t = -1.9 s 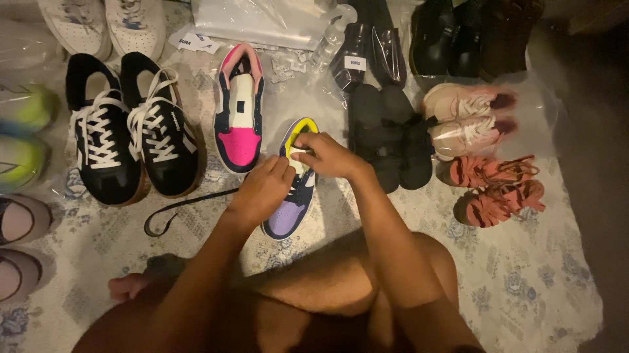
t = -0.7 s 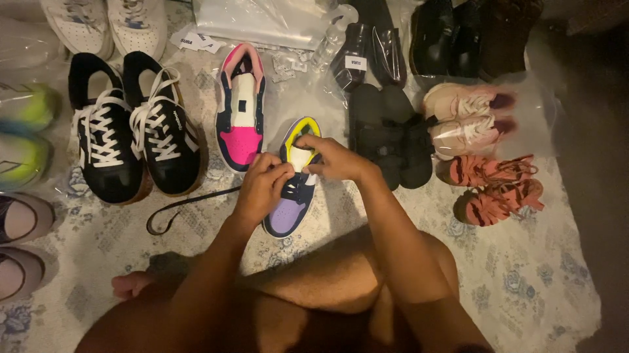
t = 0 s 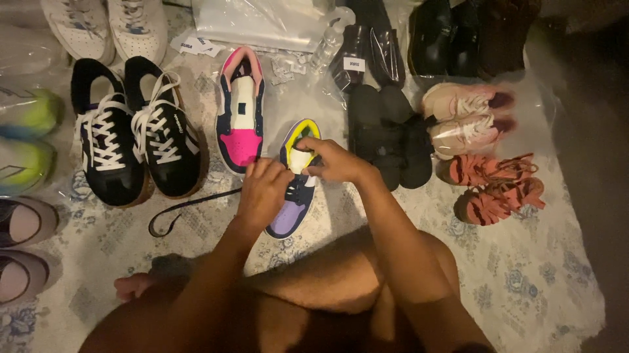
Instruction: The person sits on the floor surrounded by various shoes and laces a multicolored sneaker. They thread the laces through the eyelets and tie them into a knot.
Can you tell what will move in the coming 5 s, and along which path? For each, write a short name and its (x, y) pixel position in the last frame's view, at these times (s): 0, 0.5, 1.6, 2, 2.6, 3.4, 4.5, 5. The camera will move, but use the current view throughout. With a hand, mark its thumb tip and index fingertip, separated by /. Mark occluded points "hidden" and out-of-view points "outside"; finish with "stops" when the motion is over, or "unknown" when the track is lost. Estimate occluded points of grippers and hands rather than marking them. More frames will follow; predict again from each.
black shoelace: (293, 187) (293, 188) (296, 187) (294, 185) (242, 192) (269, 185) (295, 179) (304, 178)
left hand: (292, 178)/(292, 178) (293, 176)/(289, 180) (296, 178)/(292, 180) (305, 179)/(294, 179) (308, 176)/(300, 180) (336, 165)/(331, 165) (299, 190)/(304, 156) (292, 196)/(300, 154)
right hand: (305, 173)/(298, 152) (305, 173)/(299, 151) (305, 175)/(297, 155) (306, 176)/(297, 155) (304, 173)/(297, 141) (310, 192)/(319, 178) (312, 180)/(315, 180) (349, 176)/(350, 174)

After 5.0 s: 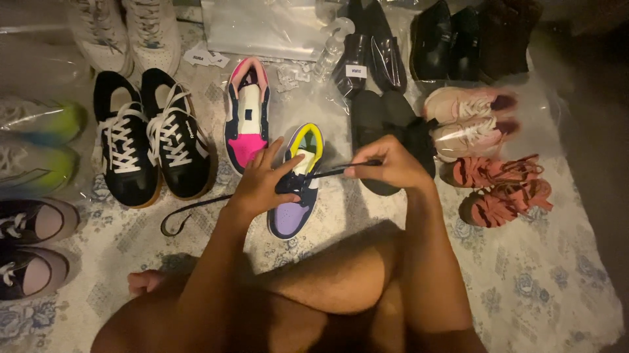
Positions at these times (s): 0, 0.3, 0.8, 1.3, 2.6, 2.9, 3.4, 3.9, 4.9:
left hand: (295, 196)/(303, 156) (296, 195)/(303, 155) (296, 196)/(303, 156) (294, 179)/(296, 176) (294, 172)/(296, 170) (297, 175)/(301, 172) (297, 175)/(298, 174) (294, 176)/(293, 173) (288, 183)/(287, 177)
right hand: (347, 174)/(349, 173) (368, 184)/(372, 183) (374, 195)/(382, 201) (320, 180)/(328, 182) (307, 191)/(312, 185) (306, 191)/(312, 179) (300, 184)/(303, 174) (301, 182)/(306, 151) (308, 185)/(304, 170)

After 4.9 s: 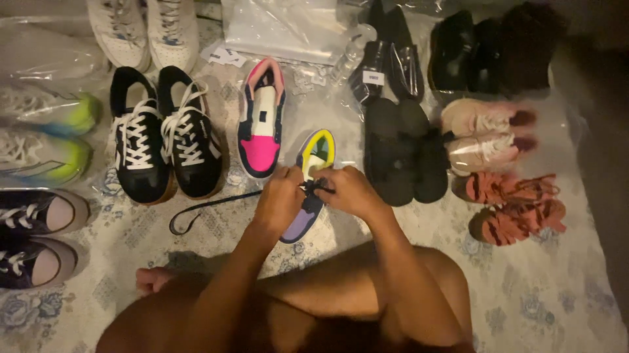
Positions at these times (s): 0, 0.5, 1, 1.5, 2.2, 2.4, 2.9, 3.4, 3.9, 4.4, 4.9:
left hand: (296, 189)/(296, 184) (307, 185)/(306, 186) (298, 180)/(301, 183) (298, 181)/(298, 180) (305, 182)/(299, 185) (307, 176)/(306, 177) (296, 169)/(298, 167) (310, 184)/(302, 181) (302, 177)/(306, 176) (301, 174)/(305, 172) (306, 179)/(308, 179)
right hand: (318, 194)/(313, 178) (319, 193)/(326, 189) (317, 188)/(324, 188) (315, 187)/(317, 189) (309, 192)/(313, 183) (310, 192)/(316, 179) (313, 184)/(316, 176) (314, 189)/(316, 181) (316, 194)/(317, 177) (310, 190)/(312, 179) (313, 174)/(320, 159)

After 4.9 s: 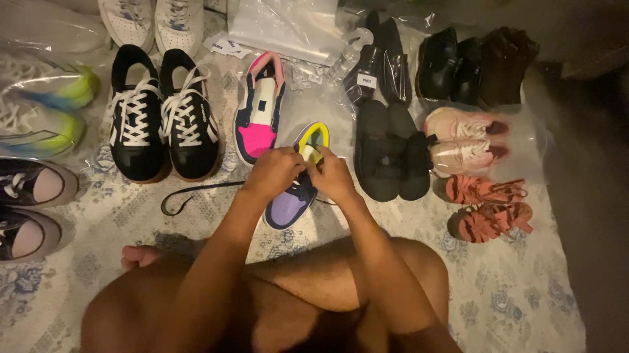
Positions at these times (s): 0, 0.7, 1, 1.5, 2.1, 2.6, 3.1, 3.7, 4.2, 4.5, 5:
left hand: (301, 167)/(303, 167) (298, 170)/(298, 166) (296, 170)/(296, 167) (296, 169)/(299, 165) (302, 172)/(308, 166) (299, 175)/(308, 164) (298, 174)/(308, 163) (292, 162)/(300, 155) (300, 169)/(302, 164) (298, 169)/(300, 165) (303, 167)/(300, 172)
right hand: (309, 163)/(316, 150) (311, 155)/(315, 152) (313, 169)/(320, 167) (311, 182)/(317, 175) (331, 191)/(337, 185) (338, 185)/(336, 182) (357, 197)/(360, 186) (342, 194)/(352, 192) (316, 184)/(316, 186) (319, 186)/(325, 188) (311, 173)/(312, 190)

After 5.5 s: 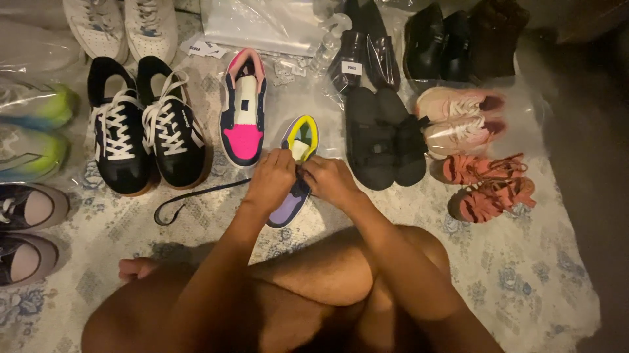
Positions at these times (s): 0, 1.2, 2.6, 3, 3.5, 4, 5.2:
left hand: (287, 164)/(288, 164) (295, 163)/(293, 162) (286, 175)/(287, 167) (278, 170)/(280, 165) (286, 164)/(287, 166) (290, 166)/(282, 165) (292, 169)/(288, 177)
right hand: (304, 174)/(304, 171) (300, 176)/(302, 172) (295, 169)/(301, 173) (291, 170)/(291, 164) (293, 170)/(297, 169) (293, 175)/(300, 168) (311, 174)/(312, 179)

